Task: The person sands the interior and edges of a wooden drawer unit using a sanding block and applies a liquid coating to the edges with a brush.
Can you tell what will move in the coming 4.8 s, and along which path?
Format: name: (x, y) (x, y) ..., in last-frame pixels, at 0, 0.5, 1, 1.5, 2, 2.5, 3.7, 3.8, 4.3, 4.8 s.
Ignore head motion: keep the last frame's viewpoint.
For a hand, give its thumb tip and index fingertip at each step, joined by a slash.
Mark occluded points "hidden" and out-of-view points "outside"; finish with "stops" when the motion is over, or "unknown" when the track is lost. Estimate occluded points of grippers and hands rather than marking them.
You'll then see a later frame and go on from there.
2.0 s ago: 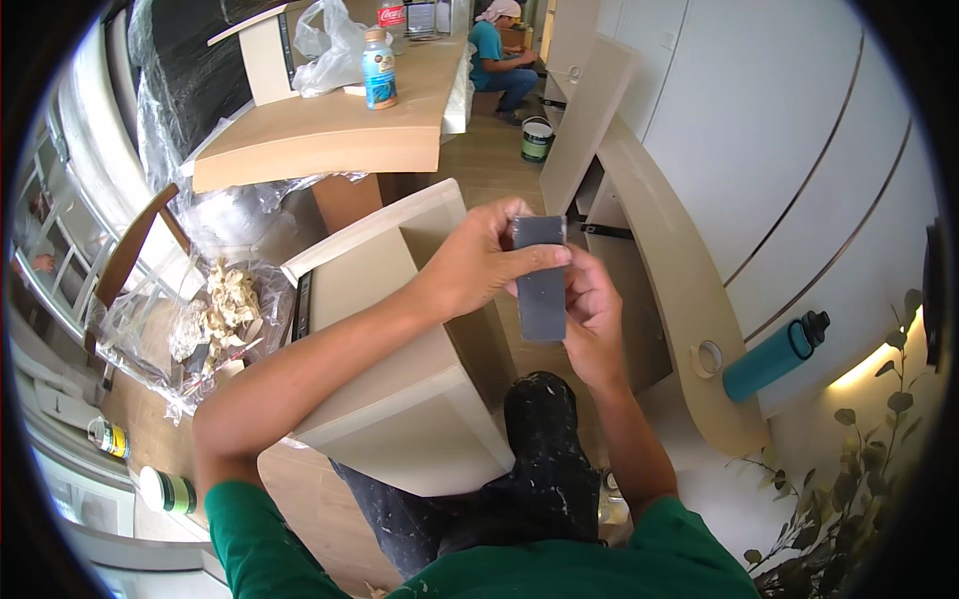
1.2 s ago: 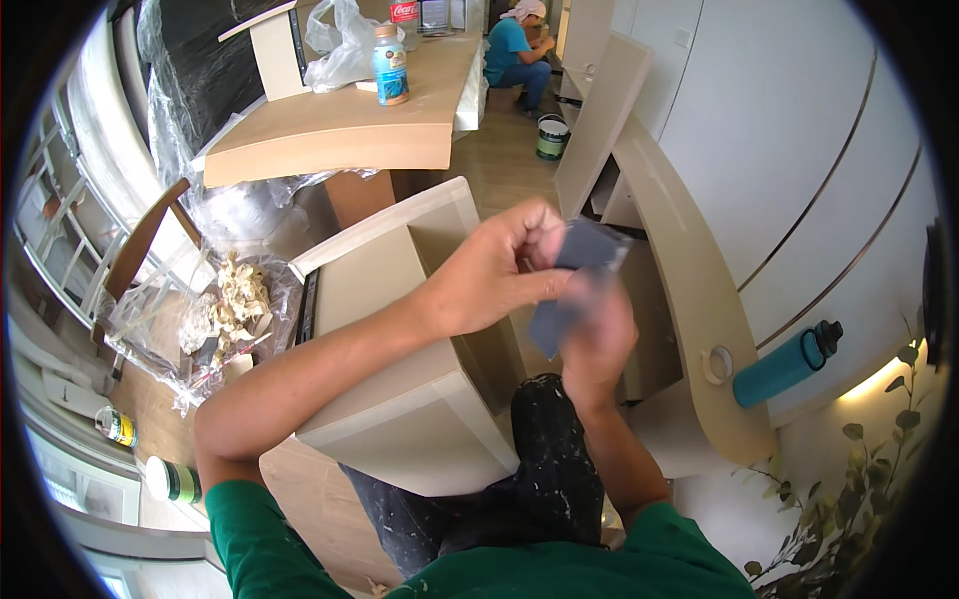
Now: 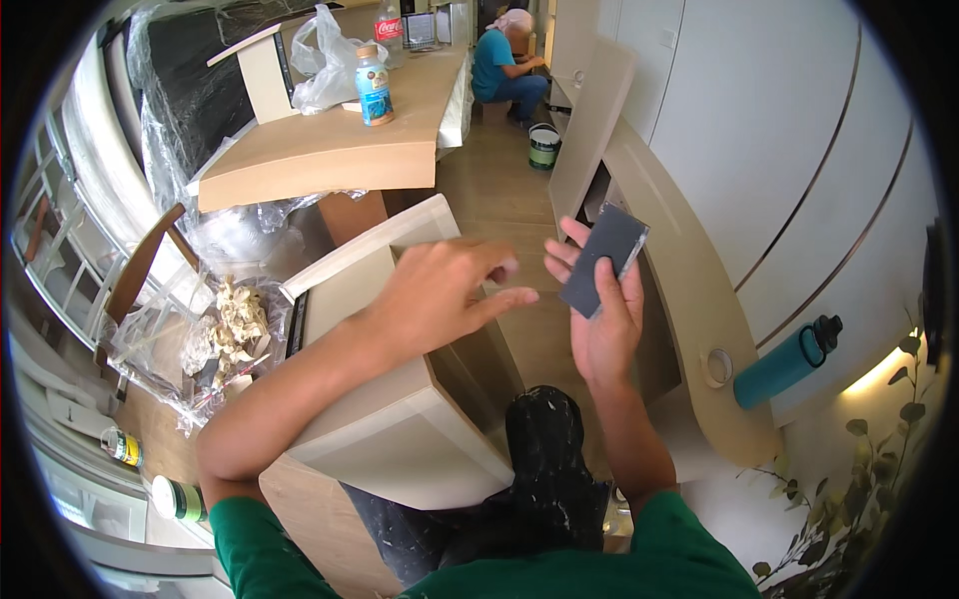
dark gray sandpaper block: (604, 259) (524, 270) (495, 244) (503, 248) (496, 218) (515, 245) (513, 244) (520, 269) (517, 239) (523, 263)
beige wooden drawer with black rail: (405, 371) (404, 350) (393, 370) (397, 371) (399, 362) (398, 361) (398, 355) stops
left hand: (527, 304)/(498, 276) (428, 363)/(406, 369) (412, 408)/(422, 371) (412, 401)/(404, 396) (411, 413)/(407, 403) stops
right hand: (602, 260)/(595, 214) (525, 284)/(528, 247) (493, 255)/(489, 230) (489, 245)/(506, 233) (486, 224)/(511, 219) (499, 243)/(517, 241) (499, 248)/(519, 246) (503, 259)/(523, 256) (505, 236)/(515, 238) (505, 246)/(526, 242)

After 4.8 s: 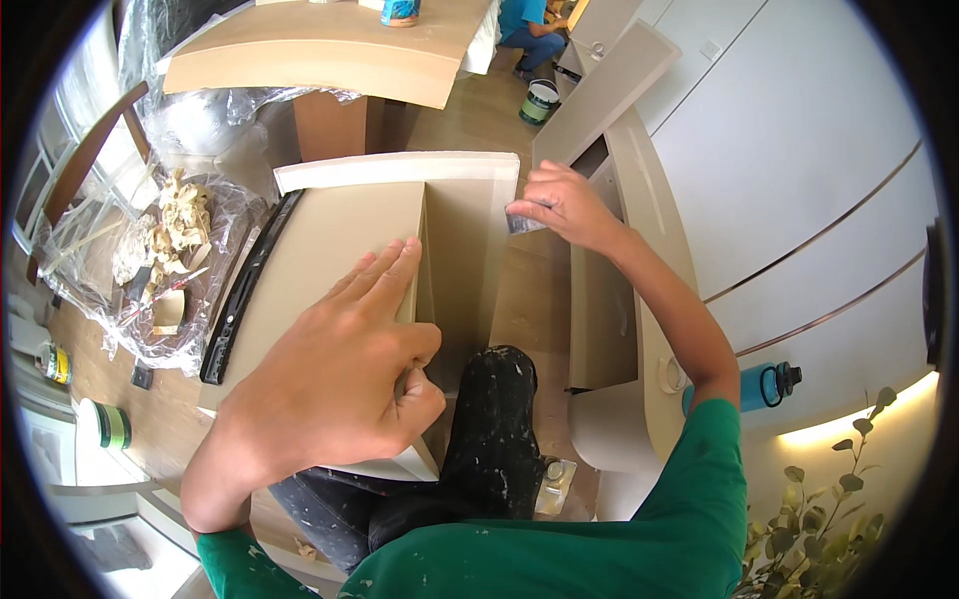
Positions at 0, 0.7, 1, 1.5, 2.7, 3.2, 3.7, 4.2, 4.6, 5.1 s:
dark gray sandpaper block: (524, 220) (525, 183) (528, 182) (523, 194) (505, 189) (510, 209) (518, 257) (513, 240) stops
beige wooden drawer with black rail: (378, 302) (379, 300) (381, 299) (379, 298) (424, 290) (438, 291) (401, 303) (407, 306) (413, 304) (403, 309)
left hand: (399, 385)/(391, 367) (406, 379)/(395, 363) (404, 381)/(394, 364) (407, 382)/(396, 364) (398, 382)/(395, 363) (412, 380)/(404, 361) (417, 328)/(462, 246) (507, 188)/(496, 153) (527, 153)/(522, 134) (469, 426)/(470, 332)
right hand: (511, 197)/(532, 198) (511, 178)/(521, 189) (511, 179)/(527, 186) (510, 181)/(530, 184) (500, 190)/(507, 191) (504, 214)/(520, 216) (541, 212)/(503, 235) (510, 236)/(492, 250) (509, 236)/(491, 253) (491, 244)/(494, 237)

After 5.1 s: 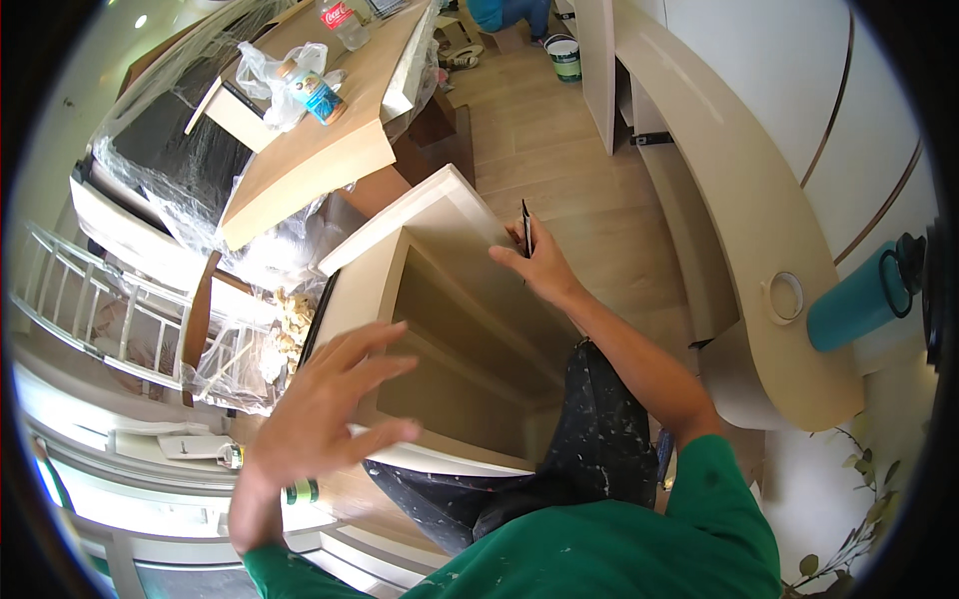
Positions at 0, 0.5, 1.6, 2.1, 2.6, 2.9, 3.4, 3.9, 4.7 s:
dark gray sandpaper block: (526, 229) (571, 210) (609, 248) (576, 263) (639, 308) (621, 333) (592, 273) (599, 230) (589, 218)
beige wooden drawer with black rail: (437, 337) (444, 332) (456, 333) (426, 349) (408, 361) (426, 355) (444, 334) stops
left hand: (419, 435)/(408, 358) (421, 384)/(402, 354) (365, 302)/(345, 267) (332, 314)/(305, 283) (318, 318)/(293, 284) (317, 315)/(297, 283) (362, 271)/(337, 237) (367, 263)/(348, 228) (368, 263)/(345, 227)
right hand: (490, 249)/(505, 236) (540, 233)/(554, 219) (572, 258)/(600, 249) (541, 280)/(567, 268) (639, 317)/(625, 284) (625, 332)/(614, 305) (637, 294)/(580, 269) (646, 242)/(586, 229) (641, 230)/(577, 224)

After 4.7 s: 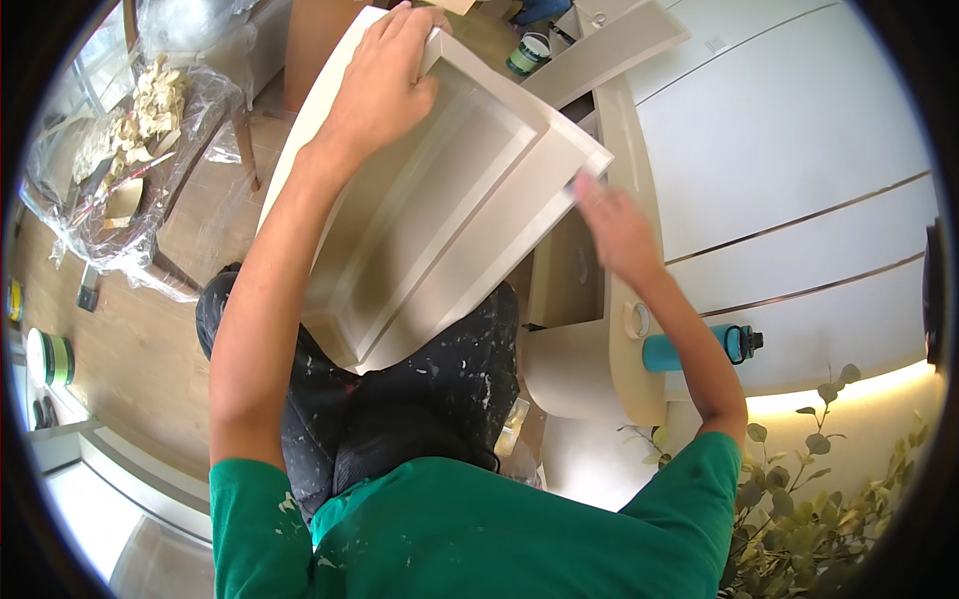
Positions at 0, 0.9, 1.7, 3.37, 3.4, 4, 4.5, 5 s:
dark gray sandpaper block: (578, 189) (565, 205) (584, 178) (591, 150) (592, 149) (536, 240) (588, 158) (527, 204)
left hand: (414, 71)/(447, 23) (412, 72)/(442, 27) (412, 68)/(446, 23) (413, 69)/(440, 15) (412, 67)/(438, 16) (410, 72)/(438, 25) (404, 63)/(431, 16) (404, 57)/(429, 11)
right hand: (604, 222)/(574, 186) (604, 215)/(574, 187) (605, 207)/(583, 178) (576, 221)/(559, 189) (584, 211)/(570, 177) (567, 251)/(537, 229) (601, 206)/(574, 171) (538, 253)/(511, 222)

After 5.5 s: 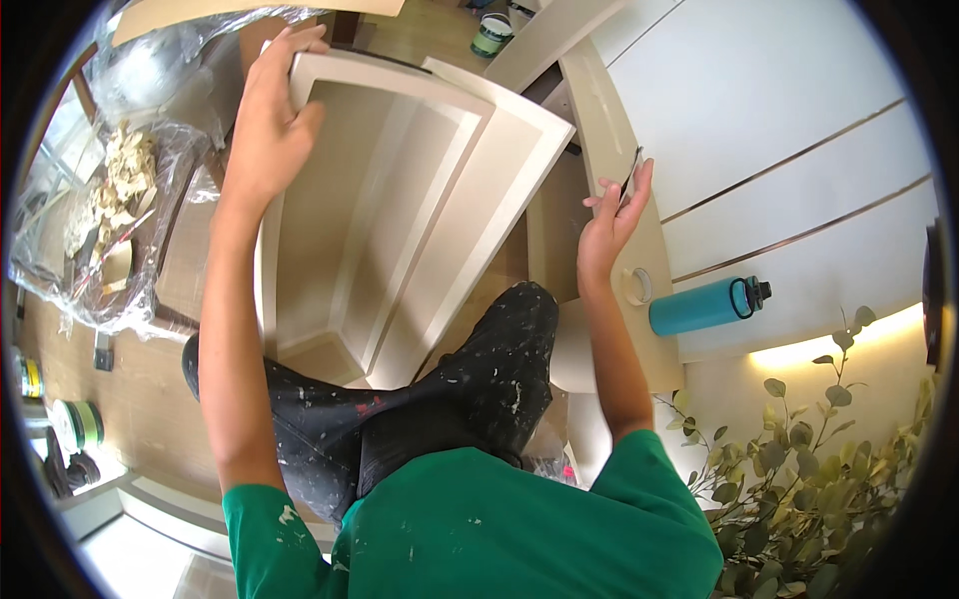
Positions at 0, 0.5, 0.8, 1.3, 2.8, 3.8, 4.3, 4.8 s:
dark gray sandpaper block: (629, 178) (597, 202) (613, 209) (643, 180) (450, 248) (401, 210) (442, 180) (437, 139)
beige wooden drawer with black rail: (393, 217) (404, 219) (410, 223) (408, 219) (333, 214) (298, 233) (430, 206) (429, 203)
left hand: (298, 105)/(317, 43) (273, 163)/(298, 81) (279, 175)/(309, 90) (278, 174)/(304, 89) (235, 203)/(214, 137) (341, 219)/(303, 223) (427, 245)/(367, 261) (432, 257)/(364, 270)
right hand: (611, 189)/(637, 163) (556, 220)/(577, 188) (551, 210)/(607, 179) (594, 180)/(639, 149) (430, 285)/(433, 251) (397, 234)/(399, 213) (411, 217)/(452, 177) (415, 176)/(464, 128)

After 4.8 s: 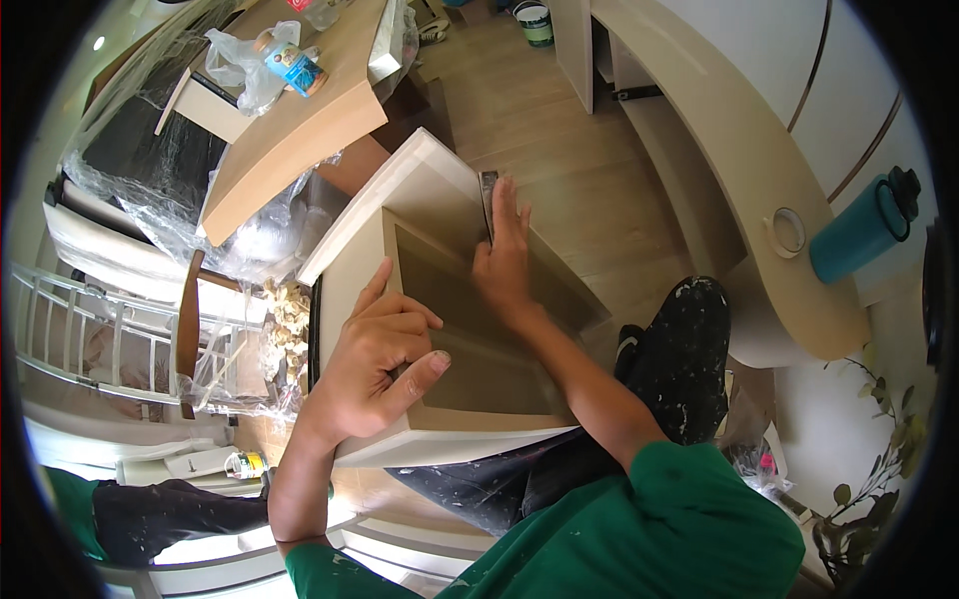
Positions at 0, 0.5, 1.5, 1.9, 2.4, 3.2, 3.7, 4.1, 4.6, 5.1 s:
dark gray sandpaper block: (489, 199) (416, 131) (463, 220) (501, 246) (571, 275) (565, 272) (507, 248) (478, 232) (438, 210) (471, 234)
beige wooden drawer with black rail: (442, 311) (437, 313) (449, 335) (450, 337) (457, 331) (456, 325) (446, 335) (443, 329) (432, 328) (439, 340)
left hand: (445, 363)/(416, 379) (434, 371)/(411, 381) (364, 374)/(354, 405) (353, 372)/(344, 408) (364, 372)/(344, 409) (357, 361)/(340, 400) (345, 369)/(337, 410) (354, 367)/(345, 404) (364, 377)/(358, 402) (359, 383)/(353, 411)
right hand: (493, 239)/(503, 177) (438, 194)/(428, 130) (485, 268)/(480, 224) (516, 289)/(527, 251) (551, 303)/(575, 273) (537, 289)/(556, 257) (500, 286)/(508, 247) (467, 275)/(474, 231) (441, 261)/(439, 217) (473, 281)/(474, 237)

